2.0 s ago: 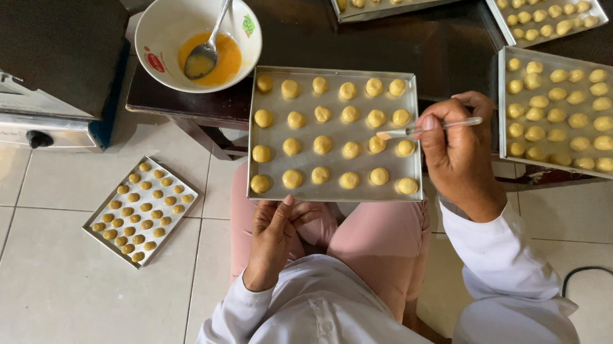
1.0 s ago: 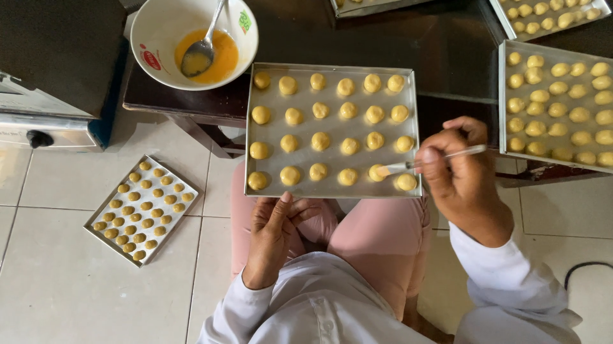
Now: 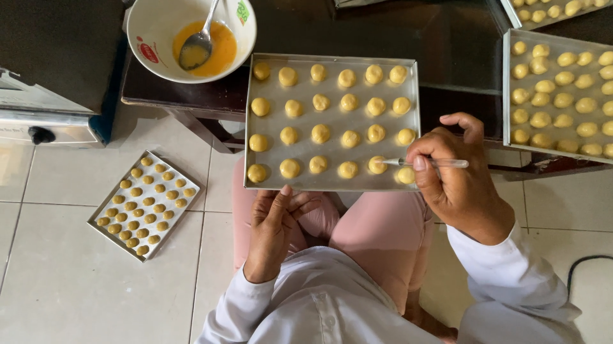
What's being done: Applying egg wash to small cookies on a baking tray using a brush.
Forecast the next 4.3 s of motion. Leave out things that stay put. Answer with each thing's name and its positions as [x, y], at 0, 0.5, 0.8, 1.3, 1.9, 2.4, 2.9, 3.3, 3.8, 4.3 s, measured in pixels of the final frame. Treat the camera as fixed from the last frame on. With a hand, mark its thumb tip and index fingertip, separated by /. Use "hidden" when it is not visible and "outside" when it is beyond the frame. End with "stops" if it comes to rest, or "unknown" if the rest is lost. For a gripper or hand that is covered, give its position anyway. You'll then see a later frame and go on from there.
small clear-handled pastry brush: [424, 162] [436, 157] [429, 156] [366, 28] outside [388, 15] [456, 49] [442, 51] [441, 47] [445, 43]
left hand: [285, 192]/[290, 176] [285, 191]/[289, 175] [286, 190]/[293, 179] [289, 192]/[298, 179] stops
right hand: [414, 155]/[411, 160] [430, 147]/[428, 152] [424, 146]/[422, 150] [364, 21]/[357, 20] outside outside/[399, 3] [456, 38]/[449, 44] [441, 47]/[431, 51] [442, 42]/[432, 50] [445, 35]/[436, 50]

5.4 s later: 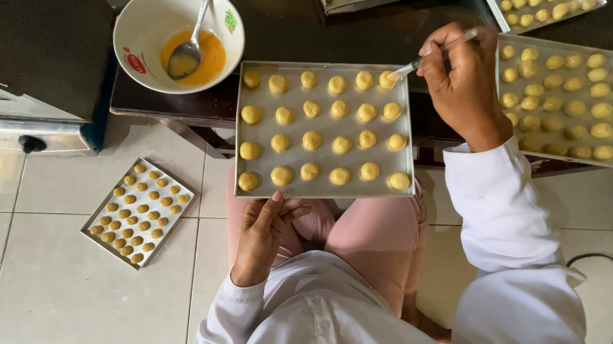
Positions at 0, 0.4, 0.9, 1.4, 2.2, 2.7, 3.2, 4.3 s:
metal baking tray of cookies: [325, 130] [316, 142] [277, 167] [270, 160] [293, 151] stops
small clear-handled pastry brush: [431, 55] [423, 63] [275, 18] [255, 18] [408, 117] [397, 113] [404, 110] [399, 101]
left hand: [275, 197]/[290, 190] [271, 216]/[285, 206] [239, 249]/[251, 233] [235, 241]/[249, 229] [255, 228]/[266, 216] [254, 226]/[267, 212] [254, 226]/[267, 212] [255, 226]/[272, 213]
right hand: [431, 49]/[420, 56] [420, 52]/[416, 60] [267, 17]/[267, 16] [246, 9]/[255, 15] [407, 111]/[402, 110] [390, 107]/[389, 109] [402, 101]/[399, 104] [392, 93]/[396, 97]

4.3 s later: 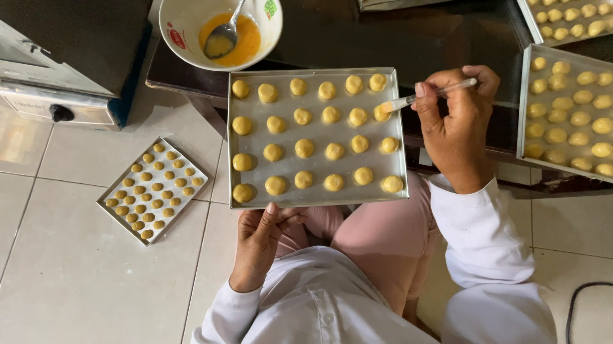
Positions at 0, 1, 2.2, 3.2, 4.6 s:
small clear-handled pastry brush: [428, 95] [438, 100] [453, 123] [441, 142] [442, 138]
left hand: [270, 209]/[287, 198] [273, 206]/[290, 199] [284, 210]/[288, 201] stops
right hand: [421, 86]/[425, 90] [436, 90]/[435, 90] [452, 112]/[444, 119] [440, 135]/[432, 136] [436, 128]/[436, 132]

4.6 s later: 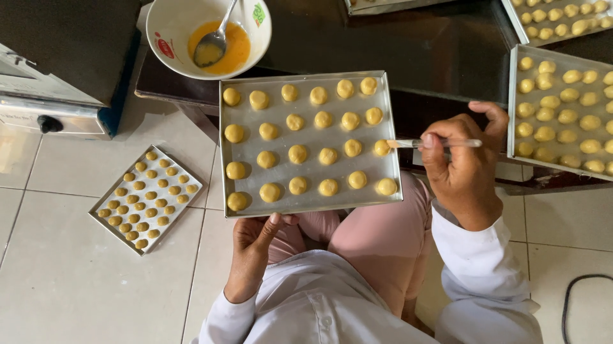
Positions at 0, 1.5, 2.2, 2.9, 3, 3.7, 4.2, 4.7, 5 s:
small clear-handled pastry brush: [434, 143] [413, 193] [396, 178] [404, 175] [396, 174] [405, 171] [398, 178] [403, 178] [417, 176]
left hand: [277, 217]/[286, 209] [277, 211]/[280, 197] [282, 208]/[283, 193] [282, 209]/[283, 196] [282, 210]/[284, 196] [284, 209]/[287, 198] [284, 208]/[287, 196] [284, 211]/[287, 198] [284, 212]/[293, 205]
right hand: [427, 134]/[428, 137] [409, 190]/[401, 189] [384, 175]/[388, 177] [386, 172]/[395, 171] [378, 169]/[391, 171] [389, 165]/[396, 166] [382, 175]/[390, 175] [390, 173]/[397, 175] [407, 163]/[409, 168]

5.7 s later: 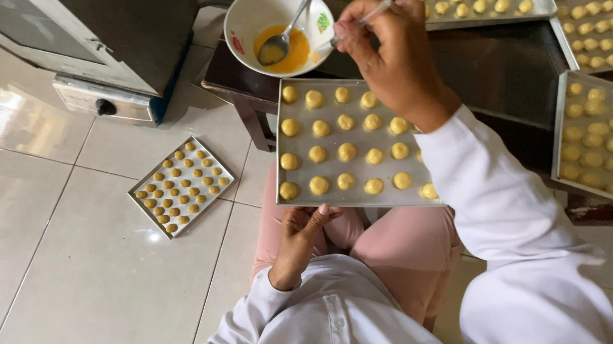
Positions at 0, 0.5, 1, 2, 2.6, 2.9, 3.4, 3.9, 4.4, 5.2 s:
metal baking tray of cookies: [360, 142] [372, 147] [389, 116] [389, 108] [391, 105] stops
small clear-handled pastry brush: [352, 30] [343, 20] [468, 79] [470, 148] [457, 140] [469, 140] [460, 133] [453, 136] [549, 143] [517, 147]
left hand: [324, 209]/[331, 199] [337, 212]/[341, 201] [350, 177]/[353, 165] [347, 167]/[345, 153] [350, 162]/[349, 151] [352, 161]/[353, 151] [336, 157]/[339, 148] [301, 153]/[305, 139] [302, 154]/[306, 136] [306, 153]/[311, 138]
right hand: [337, 29]/[338, 30] outside/[346, 11] [485, 63]/[466, 75] [468, 139]/[462, 143] [451, 131]/[451, 135] [467, 132]/[463, 138] [452, 125]/[452, 130] [446, 129]/[445, 135] [553, 133]/[544, 135] [518, 138]/[511, 142]

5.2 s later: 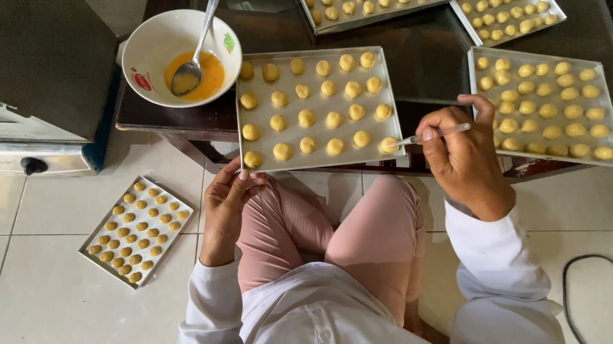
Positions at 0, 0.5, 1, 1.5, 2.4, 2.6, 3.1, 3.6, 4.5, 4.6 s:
small clear-handled pastry brush: [429, 137] [434, 129] [408, 105] [224, 57] [447, 120] [448, 139] [434, 139] [432, 134] [431, 135] [424, 133]
right hand: [427, 128]/[424, 132] [431, 122]/[429, 123] [398, 96]/[400, 95] [201, 58]/[207, 59] [455, 108]/[447, 113] [446, 134]/[439, 133] [429, 131]/[429, 135] [424, 126]/[425, 131] [421, 121]/[428, 136] [413, 124]/[421, 136]

